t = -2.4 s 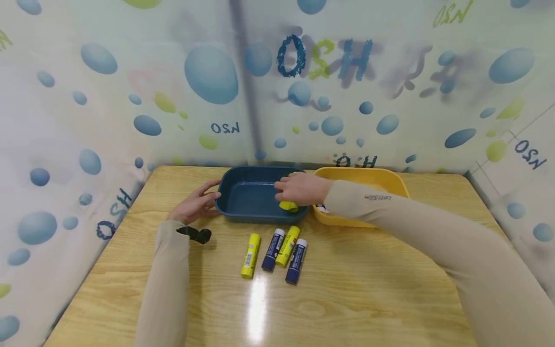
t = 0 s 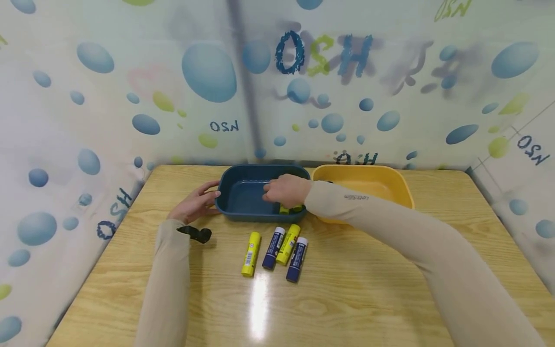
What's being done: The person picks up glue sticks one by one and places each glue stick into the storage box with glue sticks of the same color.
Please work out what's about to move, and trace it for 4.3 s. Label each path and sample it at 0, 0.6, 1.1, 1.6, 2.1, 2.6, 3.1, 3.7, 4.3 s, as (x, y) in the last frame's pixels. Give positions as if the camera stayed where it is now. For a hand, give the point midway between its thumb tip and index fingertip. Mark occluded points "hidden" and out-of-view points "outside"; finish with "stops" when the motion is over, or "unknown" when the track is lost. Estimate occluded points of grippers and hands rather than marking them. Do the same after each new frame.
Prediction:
dark blue glue stick: (297, 259) (297, 259) (297, 259) (297, 259) (294, 272) (299, 273) (305, 261) (316, 234) (336, 203)
right hand: (269, 203) (269, 211) (280, 236) (288, 251) (290, 263) (295, 265) (302, 255) (316, 230) (334, 205)

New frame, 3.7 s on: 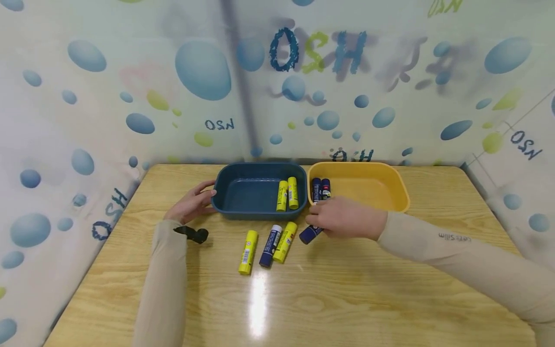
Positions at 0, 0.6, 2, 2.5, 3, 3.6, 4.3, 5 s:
dark blue glue stick: (312, 231) (332, 200) (349, 187) (348, 194) (337, 195) stops
right hand: (313, 228) (330, 202) (343, 191) (342, 196) (330, 194) (329, 194) (341, 187) (364, 182)

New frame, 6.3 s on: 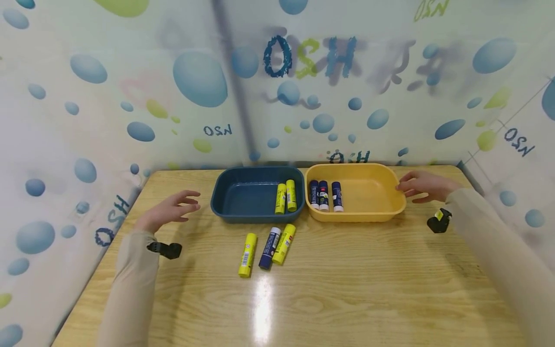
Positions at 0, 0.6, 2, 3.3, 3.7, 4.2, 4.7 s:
left hand: (195, 201) (198, 212) (210, 222) (244, 247) (249, 249) (254, 247) (258, 245)

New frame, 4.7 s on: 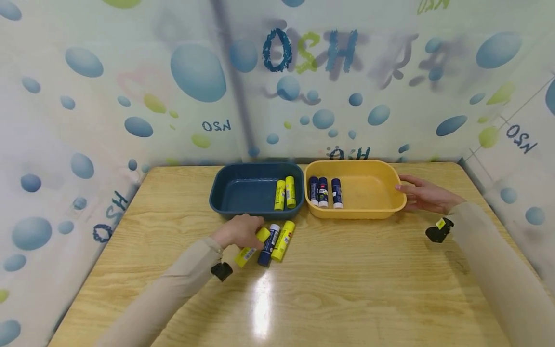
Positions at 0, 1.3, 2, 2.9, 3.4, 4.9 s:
yellow glue stick: (251, 249) (258, 191) (258, 193) (272, 194) (267, 193) (267, 193)
left hand: (257, 242) (263, 185) (258, 185) (270, 191) (267, 183) (277, 200)

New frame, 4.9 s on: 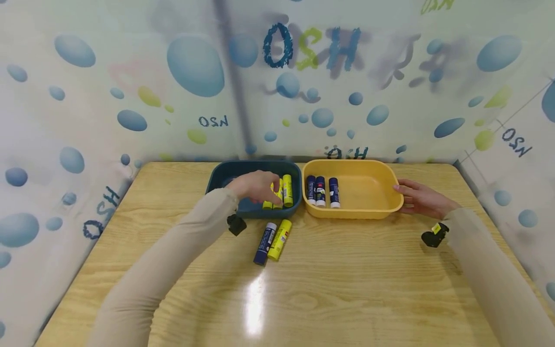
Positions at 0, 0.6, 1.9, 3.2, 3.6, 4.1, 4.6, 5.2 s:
dark blue glue stick: (265, 244) (265, 244) (265, 249) (275, 243) (278, 239) (286, 234) (292, 223) (302, 201)
left hand: (275, 199) (276, 224) (265, 241) (264, 243) (267, 243) (275, 240) (287, 229) (300, 204)

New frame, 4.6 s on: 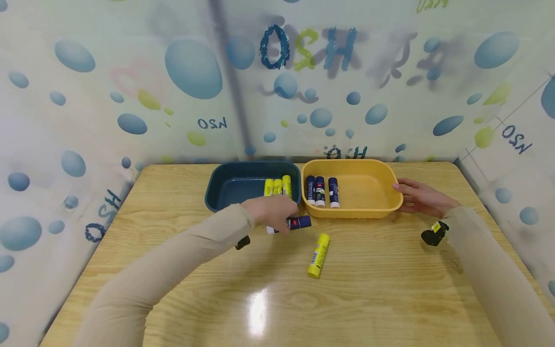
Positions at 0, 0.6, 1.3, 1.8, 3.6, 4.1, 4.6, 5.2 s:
dark blue glue stick: (291, 224) (301, 201) (313, 183) (331, 184) hidden hidden hidden (339, 192)
left hand: (286, 229) (299, 204) (311, 185) (330, 181) unknown

